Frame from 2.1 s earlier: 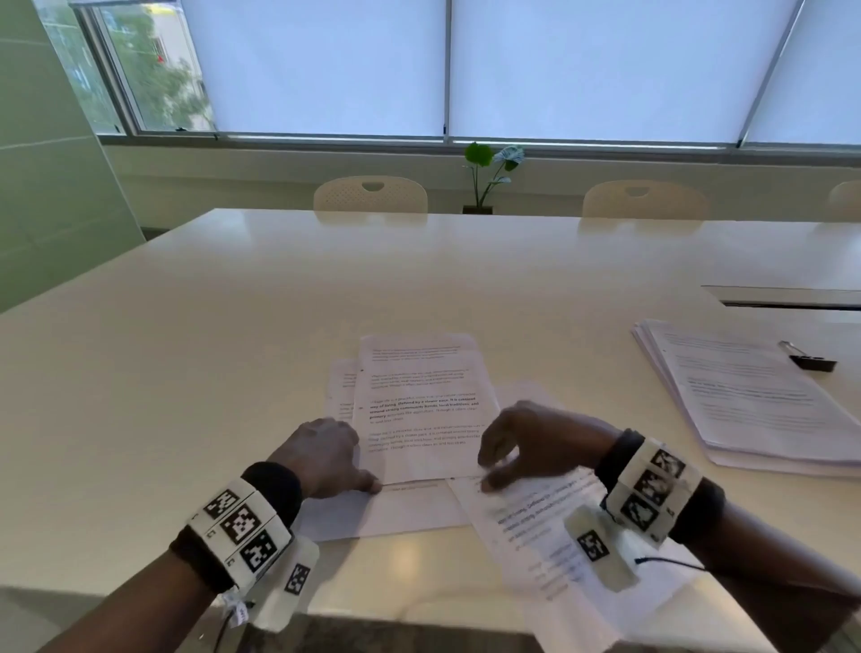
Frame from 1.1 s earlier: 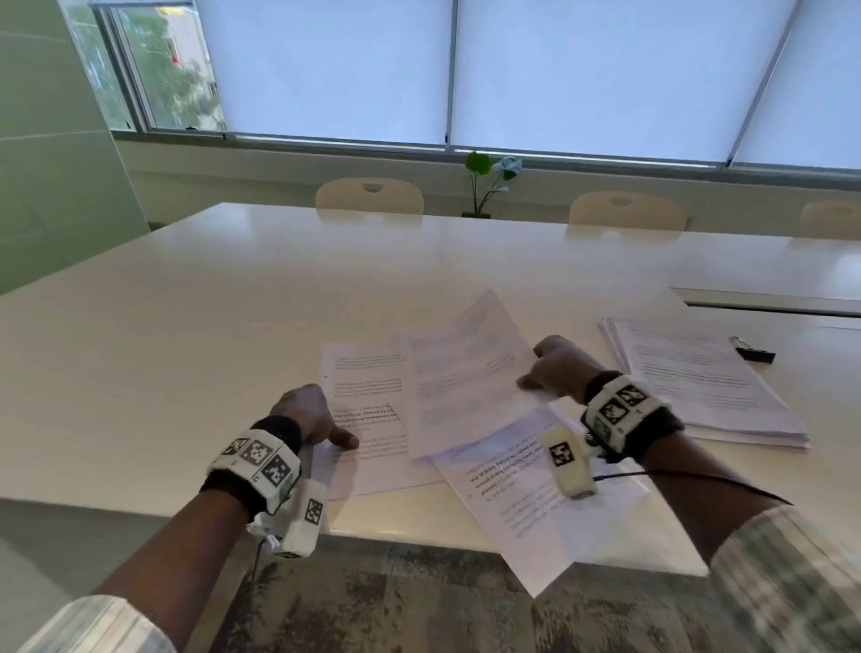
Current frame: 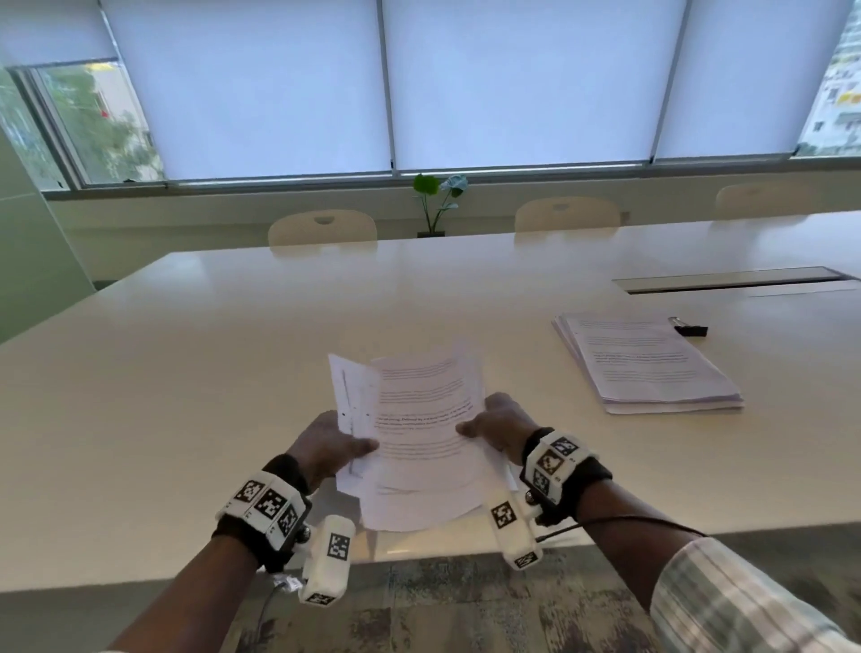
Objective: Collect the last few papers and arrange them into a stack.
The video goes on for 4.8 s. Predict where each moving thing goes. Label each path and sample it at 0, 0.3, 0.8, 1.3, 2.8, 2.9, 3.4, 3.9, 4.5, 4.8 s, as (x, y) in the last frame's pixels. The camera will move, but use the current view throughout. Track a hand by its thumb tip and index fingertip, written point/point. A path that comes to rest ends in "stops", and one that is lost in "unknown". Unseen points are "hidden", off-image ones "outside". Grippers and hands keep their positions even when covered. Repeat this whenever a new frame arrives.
printed paper sheet: (426, 424) (450, 341) (431, 337) (436, 342) hidden hidden hidden hidden hidden hidden
printed paper sheet: (361, 420) (365, 348) hidden hidden hidden hidden hidden hidden hidden hidden
stack of printed papers: (643, 361) (643, 361) (643, 361) (643, 361) (631, 364) (615, 368) (564, 363) (553, 262) (531, 269) (526, 294)
left hand: (374, 444)/(374, 431) (386, 394)/(374, 358) (393, 347)/(345, 321) (405, 367)/(378, 353) (603, 360)/(578, 369) (590, 362)/(563, 367) (532, 362)/(507, 378) (520, 285)/(504, 270) (496, 275)/(481, 273) (492, 292)/(477, 287)
right hand: (453, 429)/(468, 418) (470, 375)/(476, 362) (462, 340)/(475, 319) (467, 380)/(472, 355) (680, 364)/(692, 361) (668, 366)/(674, 363) (616, 373)/(609, 359) (598, 301)/(600, 284) (577, 301)/(587, 288) (569, 318)/(578, 304)

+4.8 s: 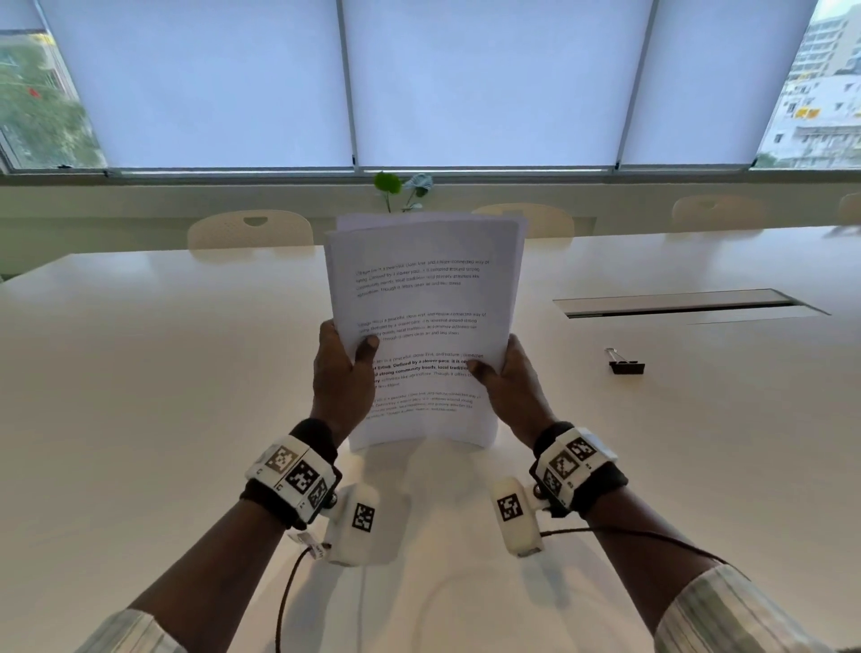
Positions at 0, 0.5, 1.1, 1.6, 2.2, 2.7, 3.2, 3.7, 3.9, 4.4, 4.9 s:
stack of printed papers: (424, 331) (429, 331) (411, 271) (388, 311) (367, 365) (370, 387) (360, 296) (370, 323) (370, 358) (385, 297) (345, 268)
left hand: (369, 333)/(352, 326) (371, 359)/(361, 345) (306, 279)/(274, 275) (293, 309)/(273, 307) (283, 352)/(262, 357) (296, 351)/(270, 357) (270, 289)/(248, 293) (279, 340)/(263, 344) (301, 383)/(280, 380) (295, 319)/(244, 316) (313, 325)/(294, 313)
right hand: (472, 362)/(485, 345) (472, 392)/(476, 370) (481, 335)/(483, 319) (474, 324)/(474, 308) (452, 371)/(453, 356) (453, 368)/(453, 350) (448, 317)/(448, 297) (459, 344)/(457, 322) (450, 389)/(451, 369) (457, 358)/(455, 338) (409, 370)/(415, 345)

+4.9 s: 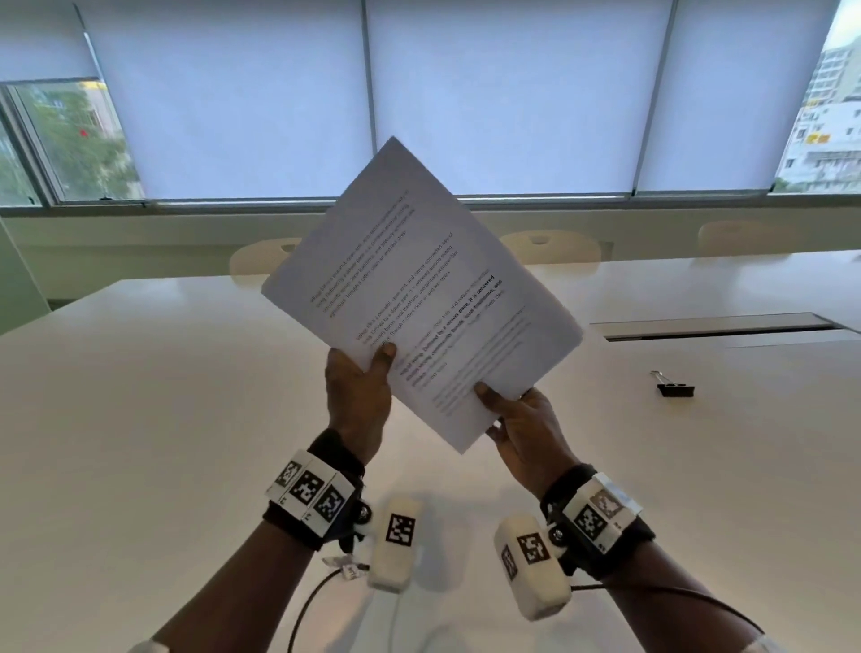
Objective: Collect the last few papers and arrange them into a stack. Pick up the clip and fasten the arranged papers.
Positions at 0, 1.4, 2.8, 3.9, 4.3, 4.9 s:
stack of printed papers: (424, 294) (394, 454) stops
black binder clip: (675, 389) (675, 389) (667, 384) (587, 363) (584, 378) (593, 378)
left hand: (391, 346)/(369, 336) (350, 462)/(329, 450) (570, 376)/(561, 371) (574, 386)/(582, 382) (567, 395)/(570, 392) (574, 393)/(583, 385)
right hand: (480, 390)/(483, 366) (439, 472)/(455, 454) (660, 389)/(672, 385) (602, 373)/(585, 357) (593, 368)/(584, 366) (622, 364)/(614, 365)

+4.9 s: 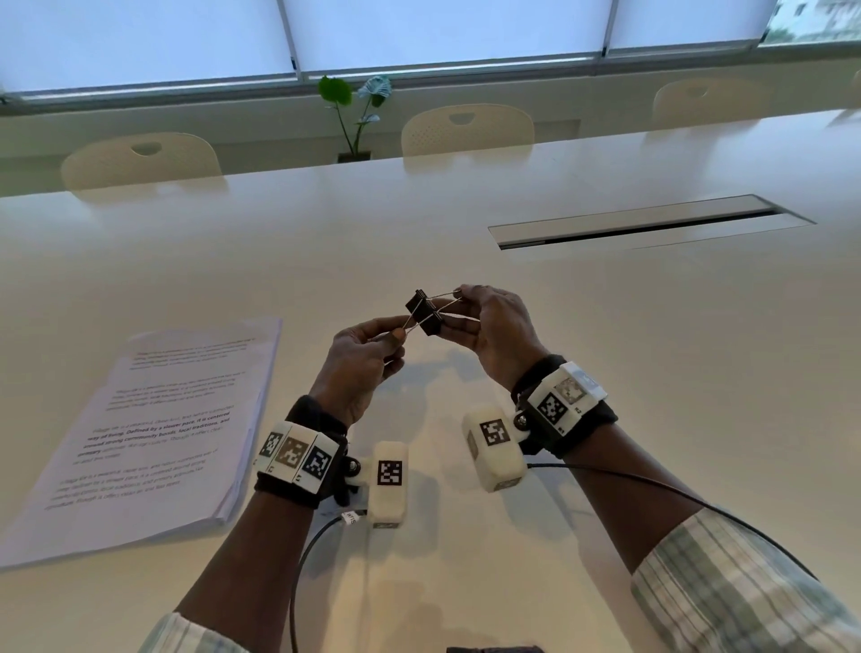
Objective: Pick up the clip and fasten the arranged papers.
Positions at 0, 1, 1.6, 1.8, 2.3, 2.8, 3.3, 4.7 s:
stack of printed papers: (156, 431) (156, 431) (156, 431) (156, 431) (156, 431) (183, 433) (181, 429) (197, 418)
black binder clip: (424, 312) (396, 315) (154, 308) outside (57, 351) (48, 349) (49, 353) (8, 324)
left hand: (400, 333)/(411, 323) (395, 324)/(398, 314) (222, 315)/(232, 296) (102, 308)/(125, 301) (80, 353)/(65, 370) (110, 357)/(106, 372) (113, 366)/(106, 358) (108, 363)/(102, 355)
right hand: (464, 290)/(454, 292) (424, 297)/(411, 307) (257, 281)/(252, 274) (145, 280)/(145, 286) (163, 329)/(162, 344) (167, 333)/(149, 343) (162, 340)/(155, 346) (106, 299)/(99, 284)

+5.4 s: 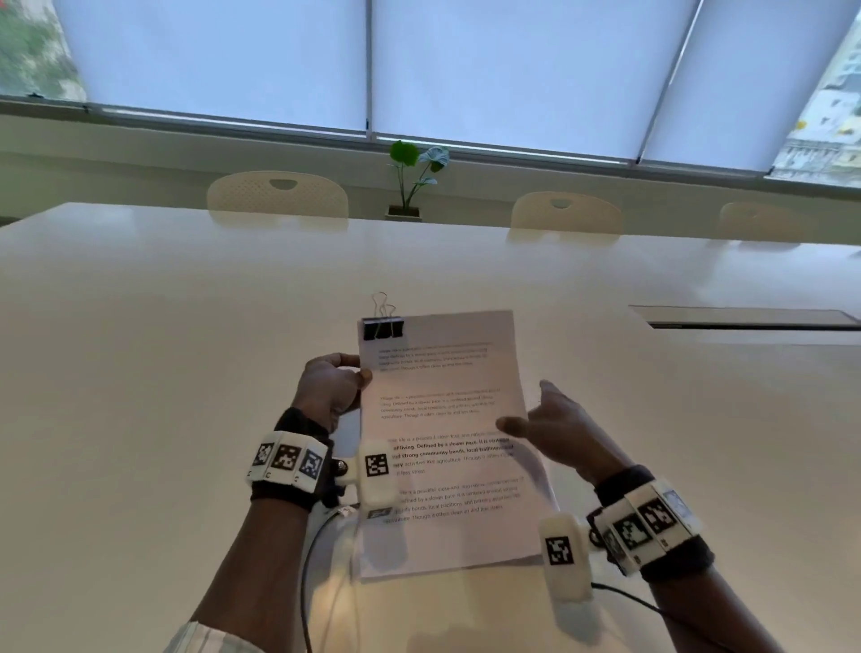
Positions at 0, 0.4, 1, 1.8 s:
stack of printed papers: (447, 434) (421, 394) (232, 410) outside
black binder clip: (382, 327) (355, 279) (182, 303) outside
left hand: (365, 377)/(365, 369) (333, 339)/(336, 336) (125, 460)/(125, 446) outside
right hand: (500, 418)/(521, 394) (488, 427)/(475, 405) (317, 438)/(307, 430) (40, 483)/(77, 464)

